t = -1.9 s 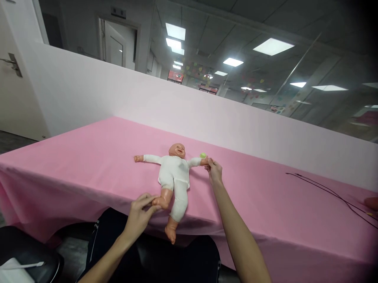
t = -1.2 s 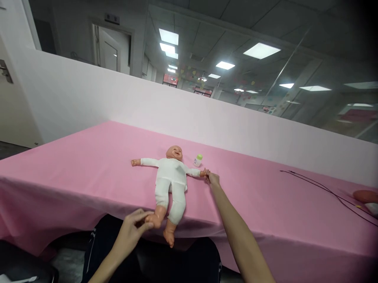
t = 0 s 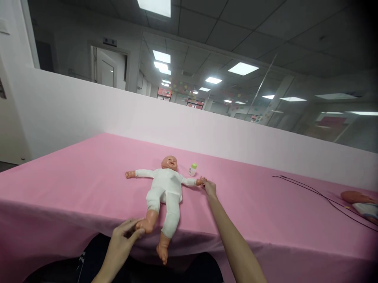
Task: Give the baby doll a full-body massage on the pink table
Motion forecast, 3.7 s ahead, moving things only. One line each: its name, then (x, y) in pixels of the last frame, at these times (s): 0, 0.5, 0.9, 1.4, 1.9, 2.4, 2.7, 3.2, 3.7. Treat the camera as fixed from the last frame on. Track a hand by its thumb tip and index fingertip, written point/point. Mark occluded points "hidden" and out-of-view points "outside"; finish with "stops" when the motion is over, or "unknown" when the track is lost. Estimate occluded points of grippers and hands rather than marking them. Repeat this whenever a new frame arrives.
left hand: (146, 226)/(147, 222) (158, 189)/(157, 190) (150, 240)/(150, 232) (166, 179)/(164, 180) (151, 241)/(151, 235) (166, 181)/(164, 183) (153, 233)/(154, 228) (160, 188)/(159, 188) (155, 231)/(156, 226)
right hand: (199, 175)/(203, 181) (178, 180)/(178, 182) (201, 178)/(203, 185) (172, 180)/(173, 182) (200, 176)/(201, 184) (172, 181)/(174, 183) (196, 172)/(197, 179) (181, 174)/(183, 177) (198, 173)/(200, 179)

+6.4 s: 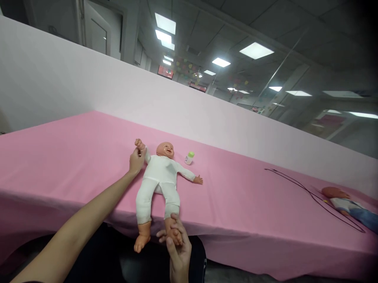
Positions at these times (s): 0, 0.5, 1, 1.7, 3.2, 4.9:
left hand: (145, 149)/(145, 152) (159, 166)/(159, 162) (139, 145)/(139, 151) (143, 148)/(144, 152) (162, 167)/(161, 163) (141, 147)/(140, 156)
right hand: (170, 236)/(171, 226) (163, 173)/(161, 169) (169, 237)/(167, 224) (187, 240)/(177, 227) (173, 178)/(177, 171) (177, 239)/(175, 227)

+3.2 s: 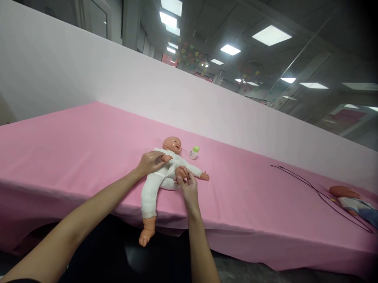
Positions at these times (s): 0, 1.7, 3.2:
left hand: (167, 162)/(166, 158) (145, 141)/(144, 149) (142, 145)/(128, 139)
right hand: (179, 174)/(182, 166) (183, 237)/(181, 224) (209, 221)/(193, 211)

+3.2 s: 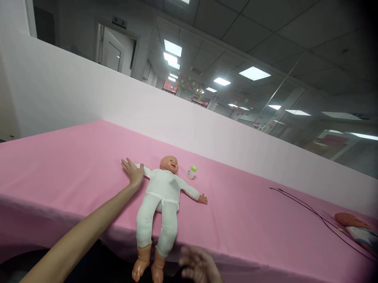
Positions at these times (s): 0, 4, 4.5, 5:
baby doll in white outfit: (164, 188) (164, 197) (164, 193) (164, 190)
right hand: (206, 248)/(190, 236) (202, 176)/(188, 170) unknown

